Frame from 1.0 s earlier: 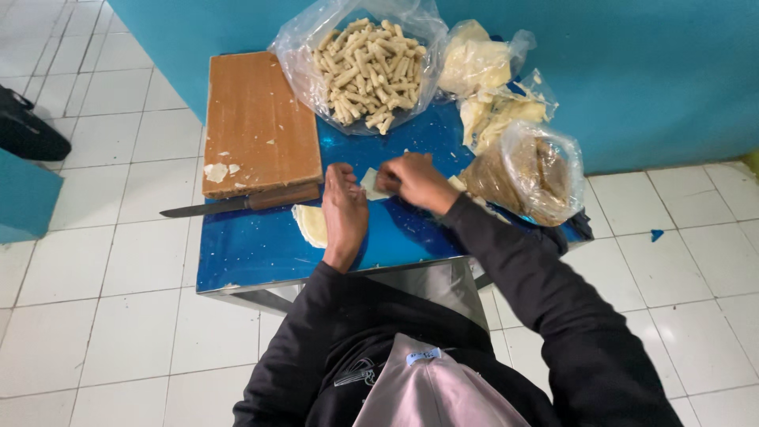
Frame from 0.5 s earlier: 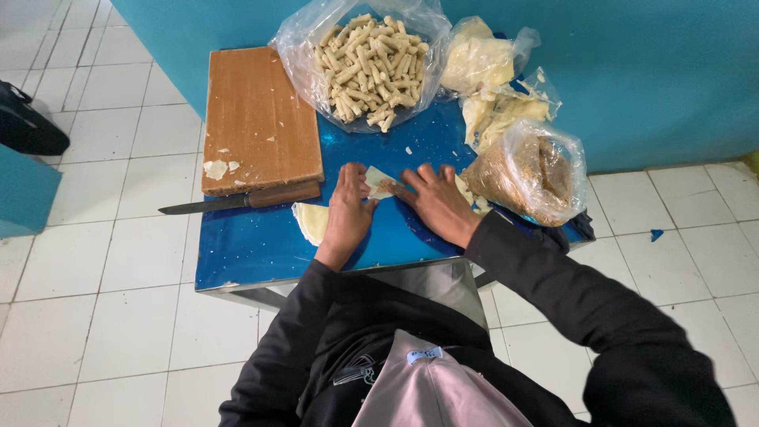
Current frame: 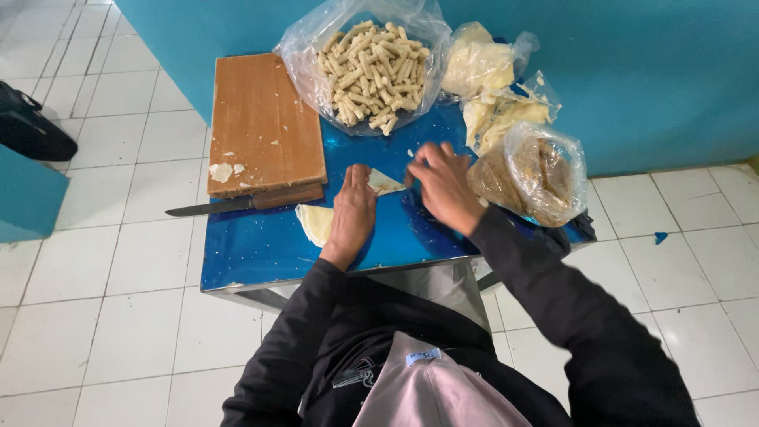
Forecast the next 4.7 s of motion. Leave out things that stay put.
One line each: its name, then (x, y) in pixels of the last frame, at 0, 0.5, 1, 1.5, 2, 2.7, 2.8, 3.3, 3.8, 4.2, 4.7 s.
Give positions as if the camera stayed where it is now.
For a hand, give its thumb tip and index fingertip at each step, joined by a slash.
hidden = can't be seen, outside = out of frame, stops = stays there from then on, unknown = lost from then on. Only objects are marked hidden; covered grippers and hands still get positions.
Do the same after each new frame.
thin pastry wrapper with filling: (382, 183) (383, 187) (378, 187) (379, 184) (374, 182) (373, 178) (372, 176) (369, 168) hidden hidden hidden
stack of triangular pastry wrappers: (315, 223) (315, 223) (315, 223) (315, 223) (315, 223) (315, 223) (315, 223) (318, 220) (326, 218) (347, 185) (371, 200)
left hand: (370, 188)/(368, 171) (381, 204)/(374, 183) (377, 205)/(374, 191) (366, 189)/(372, 185) (369, 184)/(368, 179) (366, 182)/(367, 176) (365, 180)/(366, 174) (319, 219)/(295, 212) (319, 213)/(302, 200) (334, 187)/(335, 175) (370, 192)/(364, 188)
right hand: (425, 185)/(408, 184) (395, 195)/(390, 182) (389, 185)/(390, 186) (390, 196)/(386, 190) (380, 188)/(383, 183) (381, 181)/(380, 175) (385, 182)/(378, 173) (389, 172)/(360, 147) (352, 94)/(364, 97) (355, 197)/(361, 181) (379, 192)/(377, 193)

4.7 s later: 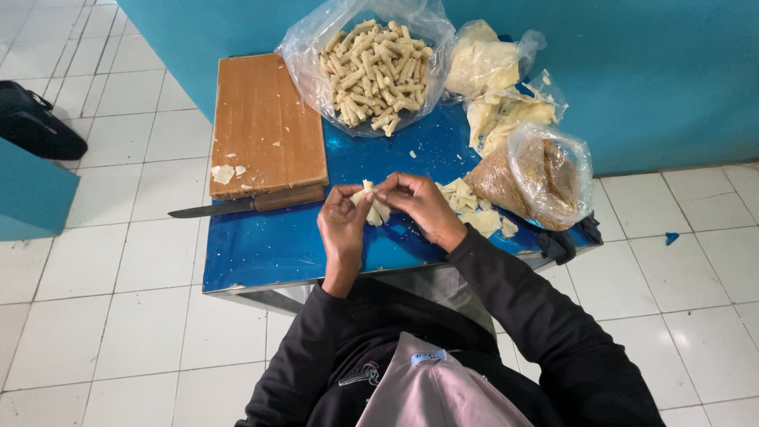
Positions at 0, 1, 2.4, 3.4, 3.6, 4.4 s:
stack of triangular pastry wrappers: (371, 204) (365, 215) (303, 230) stops
left hand: (371, 194)/(365, 191) (353, 200)/(347, 202) (369, 207)/(356, 193) (368, 209)/(356, 199) stops
right hand: (381, 194)/(378, 195) (376, 193)/(375, 191) (490, 146)/(472, 149) (405, 187)/(379, 169) (403, 184)/(373, 177) (433, 182)/(420, 177)

